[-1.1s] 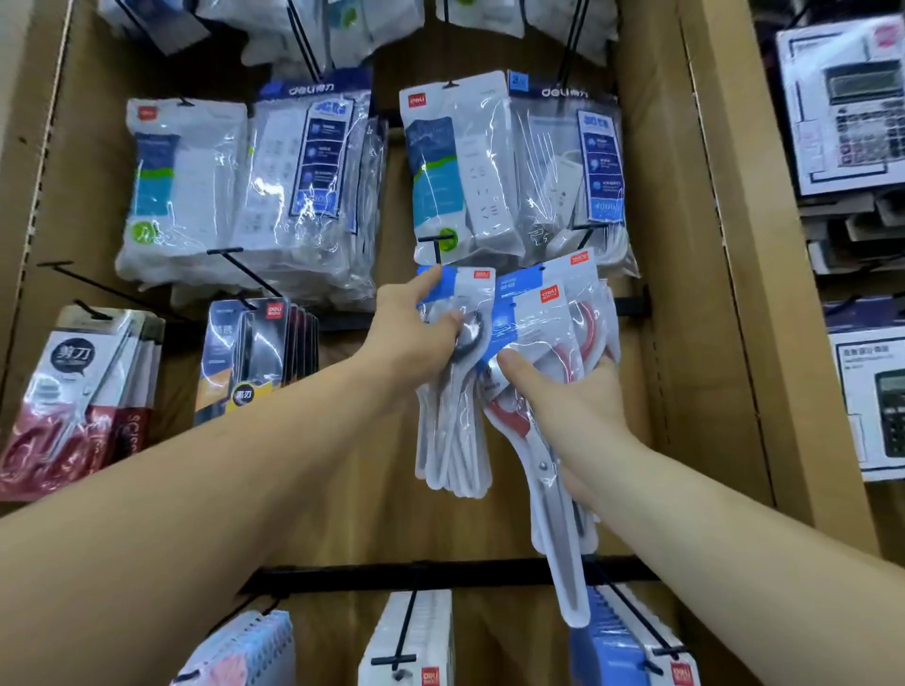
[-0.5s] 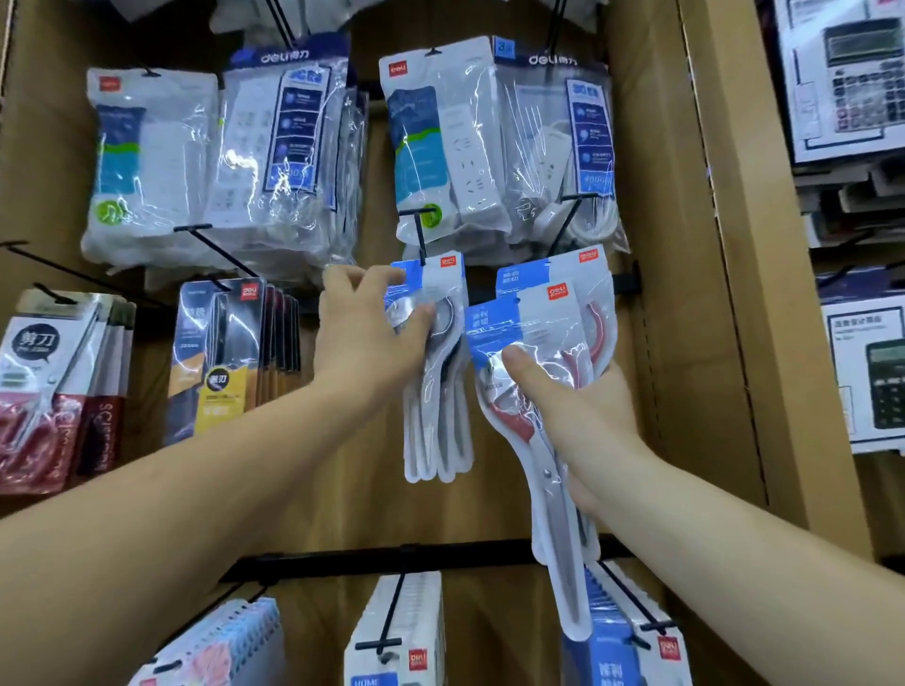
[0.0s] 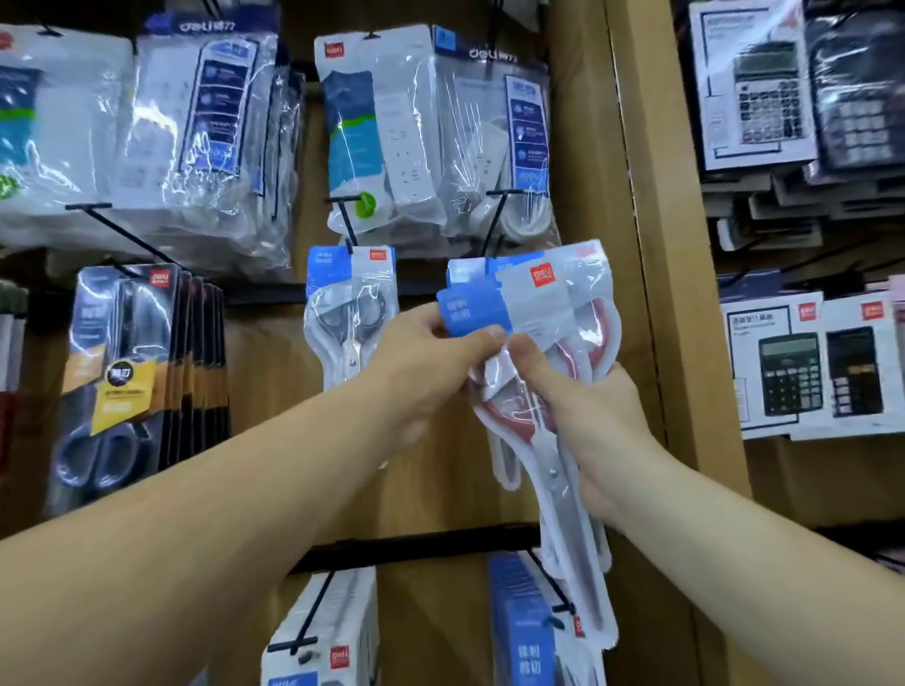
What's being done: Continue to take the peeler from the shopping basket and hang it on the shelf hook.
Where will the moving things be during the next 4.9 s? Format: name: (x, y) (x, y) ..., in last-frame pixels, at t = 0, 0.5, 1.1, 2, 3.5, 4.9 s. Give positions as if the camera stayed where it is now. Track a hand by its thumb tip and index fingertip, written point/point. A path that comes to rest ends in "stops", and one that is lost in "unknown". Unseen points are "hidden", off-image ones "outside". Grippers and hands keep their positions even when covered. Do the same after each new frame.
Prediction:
red-handled scissors pack: (537, 424) (511, 367) (501, 362) (501, 389) hidden hidden
red-handled scissors pack: (594, 332) (597, 368) (601, 374) (529, 351) hidden hidden
gray-handled scissors pack: hidden hidden hidden (592, 312) (534, 346) (501, 363)
red-handled scissors pack: hidden hidden hidden hidden (593, 310) (540, 350)
left hand: (499, 335)/(492, 321) (498, 273)/(480, 238) (479, 276)/(488, 239) (511, 266)/(487, 220) (520, 256)/(495, 219) (525, 253)/(476, 236)
right hand: (515, 341)/(526, 333) (610, 308)/(586, 328) (610, 316)/(601, 336) (568, 293)/(573, 312) (559, 294)/(579, 301) (553, 300)/(567, 308)

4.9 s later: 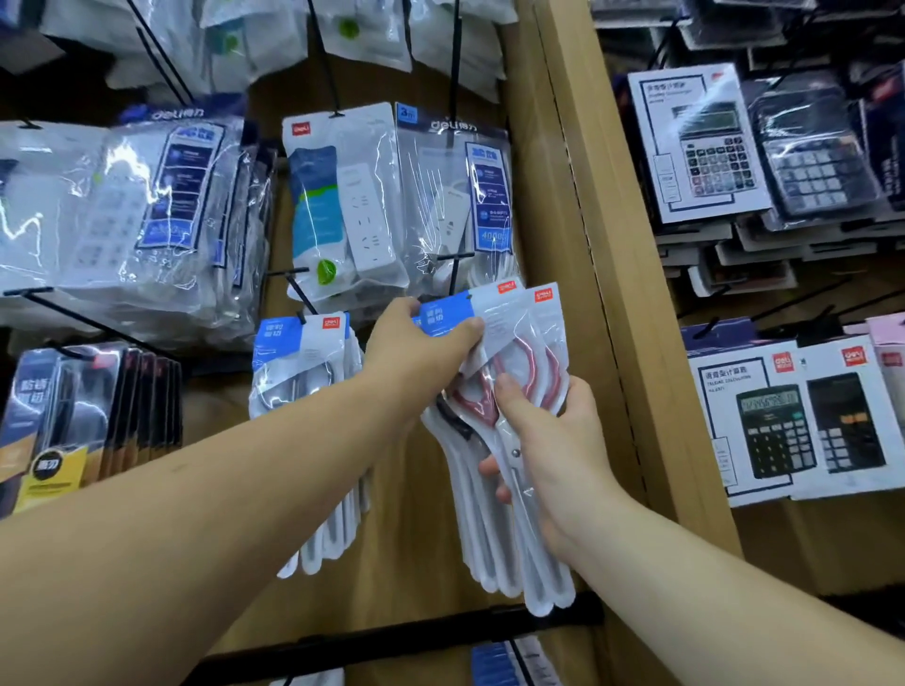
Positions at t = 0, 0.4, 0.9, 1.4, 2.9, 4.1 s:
red-handled scissors pack: (498, 417) (482, 422) (479, 417) (474, 426) hidden hidden
red-handled scissors pack: (549, 379) (536, 390) (571, 419) (530, 419) (466, 422) (443, 440)
left hand: (477, 316)/(429, 300) (444, 322)/(450, 280) (417, 322)/(441, 281) (435, 336)/(446, 296) (467, 452)/(443, 393) (281, 558)/(286, 512)
right hand: (502, 366)/(522, 372) (492, 374)/(513, 382) (586, 393)/(585, 381) (539, 371)/(528, 371) (472, 440)/(486, 385) (288, 547)/(308, 503)

